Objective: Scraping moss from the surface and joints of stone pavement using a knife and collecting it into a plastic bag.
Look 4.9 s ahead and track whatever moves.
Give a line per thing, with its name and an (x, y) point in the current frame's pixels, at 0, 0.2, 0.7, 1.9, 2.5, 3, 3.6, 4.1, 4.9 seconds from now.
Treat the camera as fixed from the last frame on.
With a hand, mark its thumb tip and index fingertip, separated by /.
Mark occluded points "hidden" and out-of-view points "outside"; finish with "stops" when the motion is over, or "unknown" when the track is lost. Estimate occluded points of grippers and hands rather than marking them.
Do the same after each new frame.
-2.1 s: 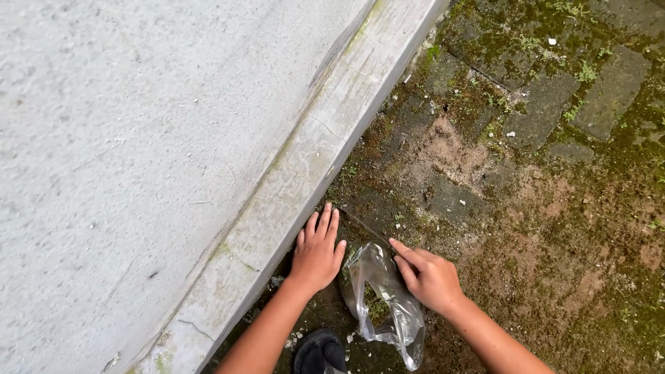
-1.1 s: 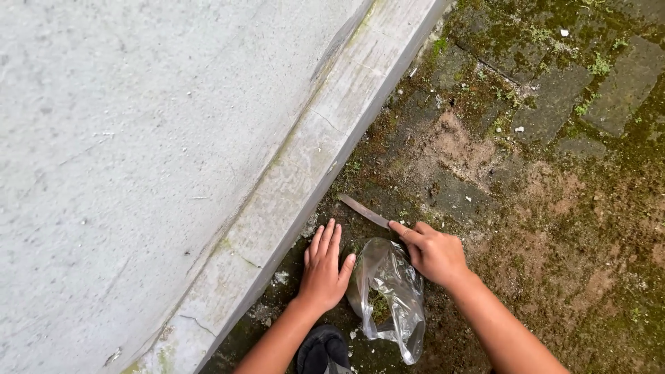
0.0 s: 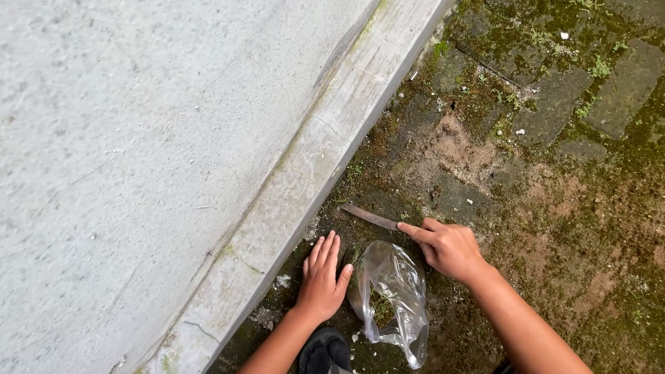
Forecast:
wooden-handled knife: (390, 224) (381, 210) (392, 203) (379, 220) (372, 233) (373, 233) (364, 241) (362, 246) (359, 237)
left hand: (350, 265)/(337, 236) (351, 265)/(339, 236) (349, 268)/(338, 239) (349, 273)/(339, 244) (348, 272)/(339, 244) (347, 274)/(339, 243) (346, 275)/(339, 244) stops
right hand: (425, 235)/(398, 224) (413, 221)/(390, 210) (416, 226)/(401, 210) (383, 239)/(379, 250) (378, 249)/(375, 259) (378, 252)/(371, 264) (373, 261)/(368, 275) (370, 264)/(369, 277) (367, 257)/(363, 270)

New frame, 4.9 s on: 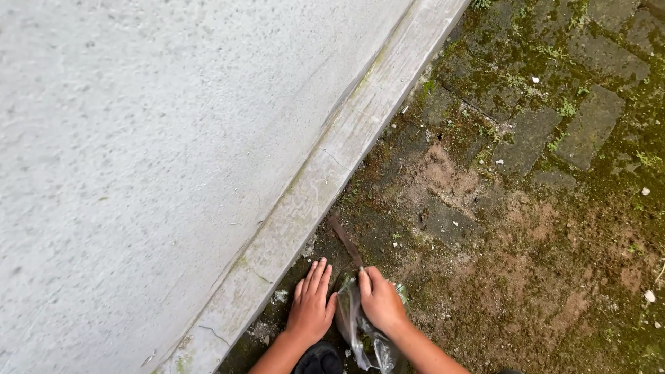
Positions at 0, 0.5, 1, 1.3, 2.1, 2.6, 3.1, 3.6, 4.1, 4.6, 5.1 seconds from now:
wooden-handled knife: (355, 257) (357, 257) (383, 234) (374, 238) (413, 215) (408, 223) (408, 223) (408, 223) (408, 223) (407, 223) (416, 212)
clear plastic bag: (362, 328) (362, 328) (362, 328) (362, 328) (362, 328) (362, 328) (362, 328) (368, 310) (371, 318) (372, 309) (374, 302)
left hand: (338, 293)/(330, 265) (337, 288)/(326, 259) (344, 280)/(333, 250) (345, 281)/(335, 251) (346, 258)/(346, 228) (353, 294)/(355, 278) (370, 348)/(339, 315) (351, 329)/(347, 312) (347, 342)/(353, 312) (332, 311)/(334, 303) (329, 304)/(333, 299)
right hand: (362, 276)/(358, 288) (363, 278)/(358, 286) (386, 254)/(383, 250) (390, 255)/(384, 247) (413, 240)/(419, 224) (331, 237)/(336, 213) (371, 272)/(378, 275) (380, 325)/(377, 324) (390, 341)/(377, 283) (404, 257)/(407, 241) (421, 245)/(423, 230)

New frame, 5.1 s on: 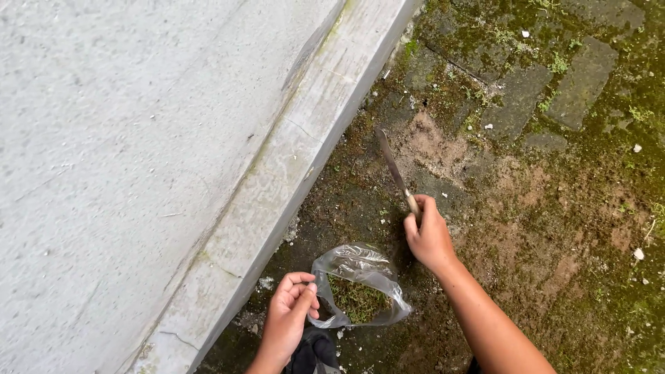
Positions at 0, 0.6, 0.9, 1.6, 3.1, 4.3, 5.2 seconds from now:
wooden-handled knife: (402, 185) (380, 183) (382, 190) (377, 188) (380, 184) (381, 187) (390, 180)
right hand: (409, 219)/(410, 203) (391, 216)/(389, 192) (392, 221)/(390, 199) (383, 218)/(383, 202) (386, 215)/(385, 198) (414, 207)/(396, 196) (420, 192)/(406, 182)

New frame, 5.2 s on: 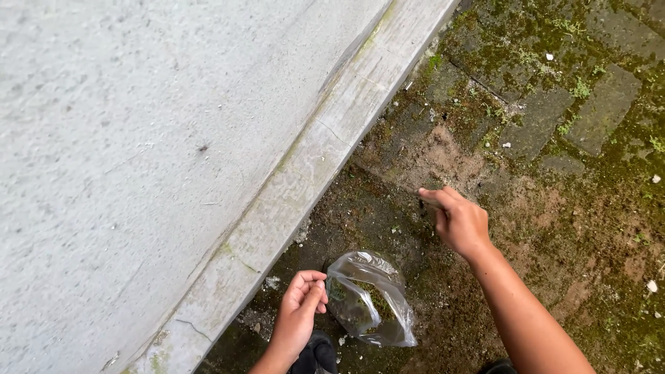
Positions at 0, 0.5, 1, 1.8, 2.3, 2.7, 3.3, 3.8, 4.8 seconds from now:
wooden-handled knife: (405, 189) (415, 185) (414, 182) (414, 182) (414, 182) (414, 182) (414, 182) (414, 182) (527, 221)
clear plastic bag: (370, 298) (369, 298) (370, 297) (370, 297) (365, 283) (370, 280) (358, 283) (345, 294) (339, 301)
left hand: (321, 286)/(329, 281) (322, 286)/(330, 282) (332, 283)/(340, 279) (364, 321)/(368, 294) (345, 314)/(338, 308) (351, 322)/(345, 307) (360, 310)/(356, 298) (352, 358)/(356, 312) (463, 222)/(461, 200)
right hand: (435, 203)/(422, 192) (429, 213)/(428, 193) (348, 188)/(354, 167) (383, 294)/(385, 297) (370, 305)/(366, 302) (377, 322)/(356, 294) (405, 324)/(389, 321) (475, 258)/(463, 242) (534, 252)/(534, 239)

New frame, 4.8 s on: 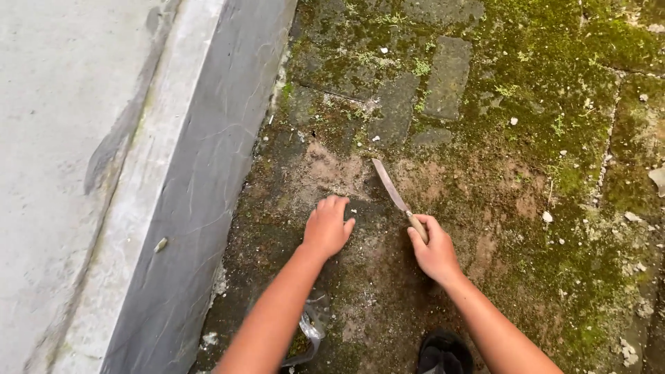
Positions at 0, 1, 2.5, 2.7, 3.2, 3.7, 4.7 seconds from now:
wooden-handled knife: (402, 205) (383, 153) (383, 143) (381, 163) (370, 145) (382, 152) (376, 142)
left hand: (352, 224)/(347, 204) (349, 195)/(324, 172) stops
right hand: (408, 233)/(410, 219) (392, 177)/(391, 154) (391, 164)/(391, 145) (392, 185)/(390, 163) (379, 165)/(376, 144) (392, 173)/(390, 152) (383, 160)/(382, 141)

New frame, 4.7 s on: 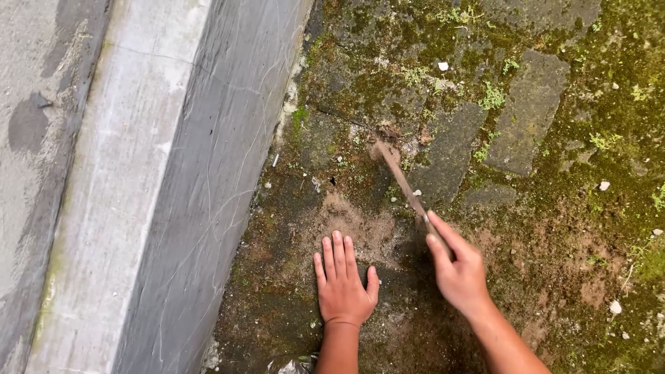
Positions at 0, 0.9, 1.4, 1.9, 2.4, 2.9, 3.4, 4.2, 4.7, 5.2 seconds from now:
wooden-handled knife: (418, 208) (394, 194) (409, 219) (408, 191) (399, 239) (392, 237) (404, 222) (397, 219) (412, 243) (400, 231)
right hand: (428, 241)/(429, 214) (405, 224)/(405, 198) (423, 252)/(422, 228) (419, 224)/(420, 198) (418, 270)/(414, 248) (407, 269)/(404, 246) (418, 252)/(415, 228) (409, 249)/(408, 224) (426, 278)/(426, 250) (415, 263)/(413, 240)

